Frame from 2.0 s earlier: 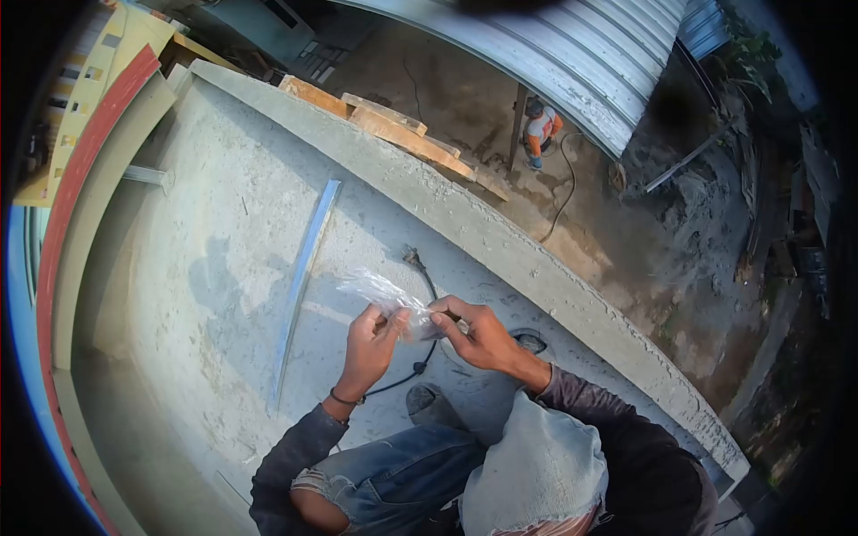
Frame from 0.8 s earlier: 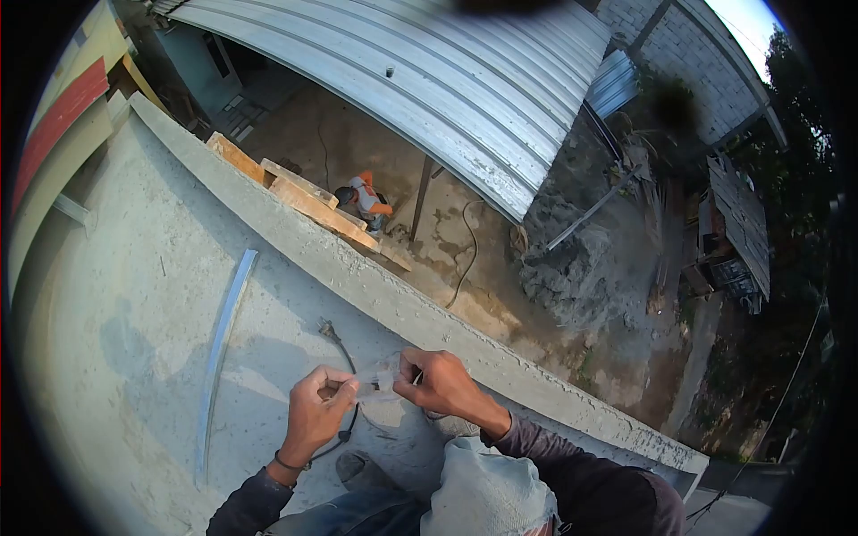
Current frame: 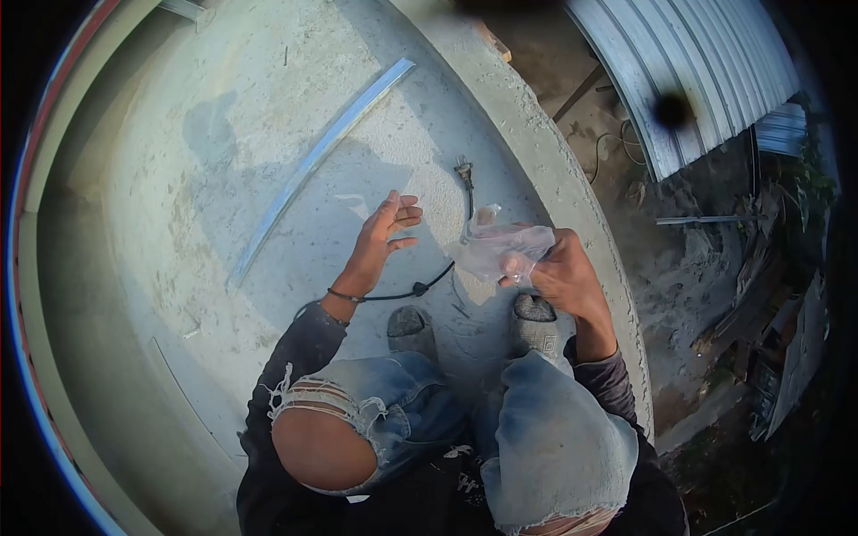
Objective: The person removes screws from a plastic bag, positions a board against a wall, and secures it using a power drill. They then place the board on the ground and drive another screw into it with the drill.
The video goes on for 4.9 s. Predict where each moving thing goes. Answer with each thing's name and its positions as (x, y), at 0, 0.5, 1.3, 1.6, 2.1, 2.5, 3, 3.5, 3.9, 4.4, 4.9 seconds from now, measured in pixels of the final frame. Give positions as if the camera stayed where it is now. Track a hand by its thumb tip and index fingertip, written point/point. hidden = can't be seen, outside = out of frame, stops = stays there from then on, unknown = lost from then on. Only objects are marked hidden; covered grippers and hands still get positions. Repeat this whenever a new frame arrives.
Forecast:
clear plastic bag: (504, 251) (477, 239) (461, 234) (457, 234) (453, 237) (453, 249) (457, 245) (438, 242) (438, 237) (449, 251) (444, 251)
metal socket driver bit: hidden hidden hidden hidden hidden hidden hidden (444, 240) (451, 241) (469, 236) (484, 232)
left hand: (403, 199)/(420, 203) (413, 194)/(449, 187) (386, 196)/(420, 190) (374, 200)/(417, 193) (383, 205)/(422, 203) (413, 225)/(427, 215) (415, 225)/(425, 203) (383, 210)/(402, 197) (401, 223)/(422, 210) (440, 250)/(443, 230) (432, 246)/(434, 229)
right hand: (505, 254)/(493, 245) (522, 246)/(516, 231) (484, 243)/(482, 223) (490, 238)/(487, 225) (488, 238)/(482, 225) (470, 250)/(467, 232) (468, 244)/(470, 229) (472, 246)/(477, 223) (473, 246)/(476, 222) (460, 263)/(462, 244) (470, 266)/(471, 255)

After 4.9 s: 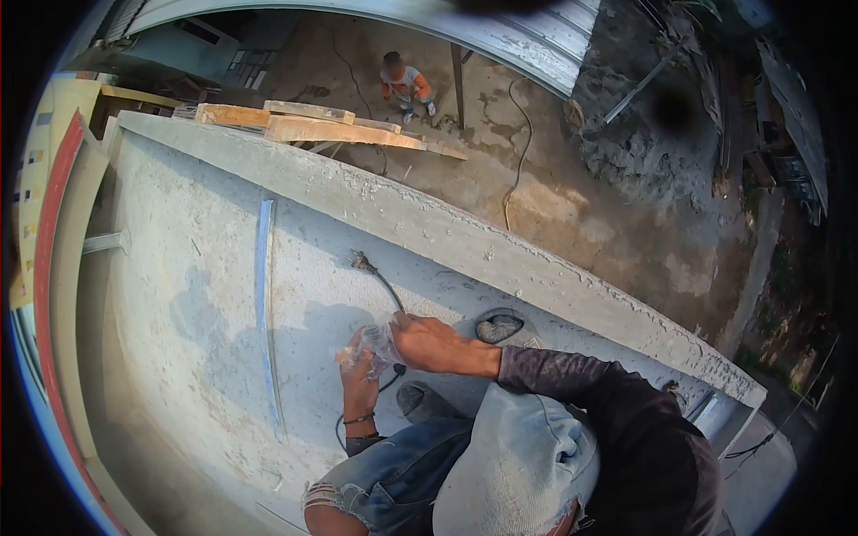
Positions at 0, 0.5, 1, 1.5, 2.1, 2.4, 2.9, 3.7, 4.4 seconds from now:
clear plastic bag: (371, 347) (346, 349) (315, 373) (315, 373) hidden hidden hidden hidden hidden
metal socket driver bit: (388, 315) (401, 300) (367, 343) (272, 351) (303, 324) (335, 320) (337, 330) (364, 376) (326, 392)
left hand: (367, 344)/(366, 325) (358, 350)/(348, 337) (346, 333)/(353, 326) (261, 346)/(276, 352) (257, 301)/(327, 288) (271, 301)/(347, 277) (331, 352)/(331, 312) (355, 387)/(341, 370) (330, 406)/(301, 394)
right hand: (404, 341)/(400, 332) (408, 308)/(411, 300) (361, 355)/(360, 345) (482, 103)/(475, 112) (423, 221)/(421, 228) (368, 303)/(363, 300) (359, 311)/(349, 315) (354, 340)/(337, 350) (324, 376)/(306, 378)

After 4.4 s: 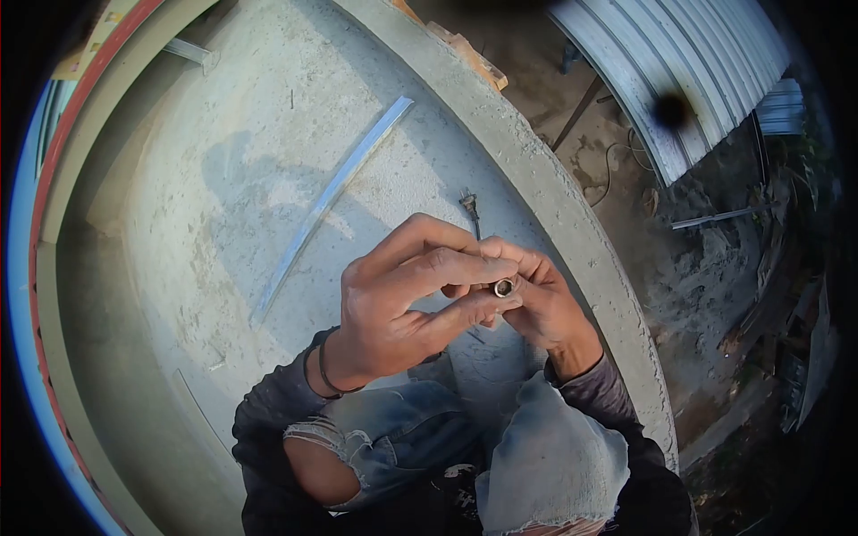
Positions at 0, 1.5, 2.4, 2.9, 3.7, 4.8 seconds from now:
clear plastic bag: hidden (418, 274) (426, 240) (387, 143) (354, 156) (330, 168)
left hand: (504, 303)/(504, 273) (381, 266)/(387, 254) (403, 233)/(432, 230) (365, 181)/(375, 193) (314, 195)/(316, 191) (317, 203)/(321, 187)
right hand: (498, 272)/(466, 265) (427, 279)/(425, 274) (395, 229)/(397, 218) (393, 101)/(412, 104) (528, 70)/(534, 80) (482, 89)/(483, 78)

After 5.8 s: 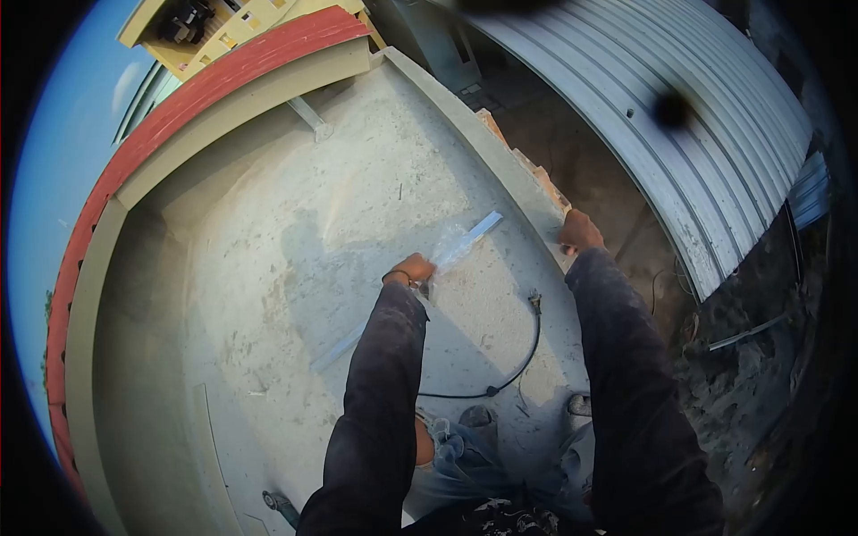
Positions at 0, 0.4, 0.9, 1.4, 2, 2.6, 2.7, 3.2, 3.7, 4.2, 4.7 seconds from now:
clear plastic bag: (448, 249) (447, 254) (471, 231) (466, 238) (462, 237) (456, 248) stops
left hand: (433, 265)/(426, 263) (428, 268)/(426, 270) (452, 256)/(451, 256) (440, 262)/(441, 262) (440, 261)/(441, 261) (435, 265)/(433, 261) (437, 263)/(436, 261) (433, 267)/(429, 266) stops
right hand: (566, 232)/(568, 228) (564, 226)/(565, 225) (570, 214)/(574, 218) (571, 220)/(576, 222) (562, 221)/(565, 225) stops

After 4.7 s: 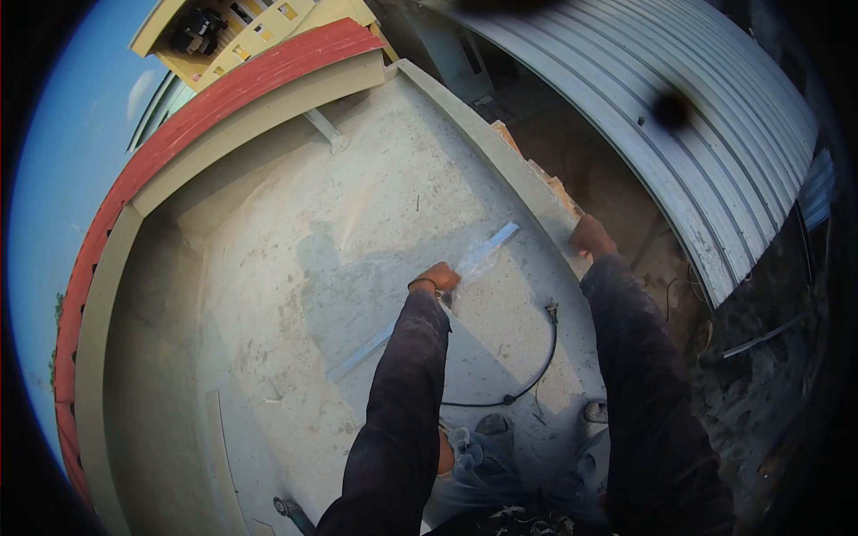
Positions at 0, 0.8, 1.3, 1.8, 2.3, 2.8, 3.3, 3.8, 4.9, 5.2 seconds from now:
clear plastic bag: (472, 264) (470, 262) (473, 262) (457, 261) (450, 259) (473, 255) (488, 260) (469, 262) (418, 305) (392, 335)
left hand: (457, 276)/(449, 277) (456, 275)/(449, 277) (452, 274)/(448, 277) (427, 291)/(437, 279) (439, 274)/(438, 276) (462, 260)/(459, 271) (478, 263)/(473, 275) (464, 264)/(458, 274) (390, 304)/(399, 312) (372, 347)/(395, 356)
right hand: (577, 237)/(580, 234) (576, 236)/(581, 234) (578, 234)/(580, 228) (575, 233)/(576, 227) (575, 226)/(577, 221) (749, 264)/(752, 260) (740, 427)/(745, 433) (750, 435)/(769, 431) (458, 324)/(477, 332) (442, 317)/(458, 346)

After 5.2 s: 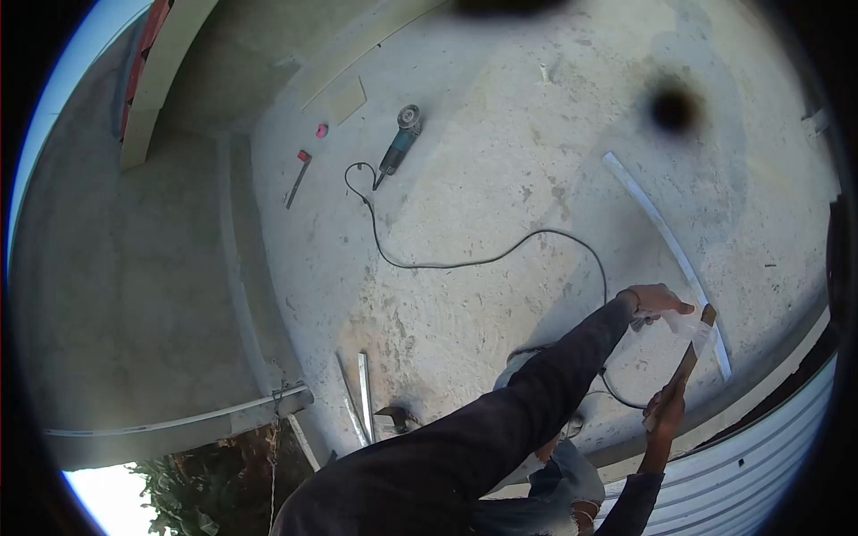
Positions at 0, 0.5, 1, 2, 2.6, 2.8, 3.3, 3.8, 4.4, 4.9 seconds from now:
clear plastic bag: (686, 328) (382, 437) (255, 325) (361, 347) (326, 338) (256, 333) (163, 261) (174, 139) (221, 94) (216, 87)
short wooden board: (685, 366) (423, 403) (277, 360) (356, 360) (335, 348) (272, 357) (181, 268) (186, 156) (238, 98) (219, 106)
cordless power drill: (398, 419) (398, 419) (398, 419) (398, 419) (398, 463) (409, 478) (362, 439) (279, 251) (234, 166) (196, 113)
left hand: (680, 307)/(665, 314) (414, 391)/(432, 393) (264, 327)/(286, 343) (362, 321)/(368, 342) (332, 304)/(345, 335) (261, 311)/(281, 341) (176, 253)/(188, 261) (184, 145)/(193, 149) (235, 94)/(243, 97) (213, 91)/(227, 95)
right hand: (688, 375)/(664, 389) (432, 454)/(438, 466) (397, 445)/(406, 458) (390, 444)/(386, 442) (392, 446)/(389, 446) (383, 471)/(397, 483) (355, 446)/(369, 454) (267, 259)/(276, 265) (225, 172)/(233, 173) (196, 113)/(202, 98)

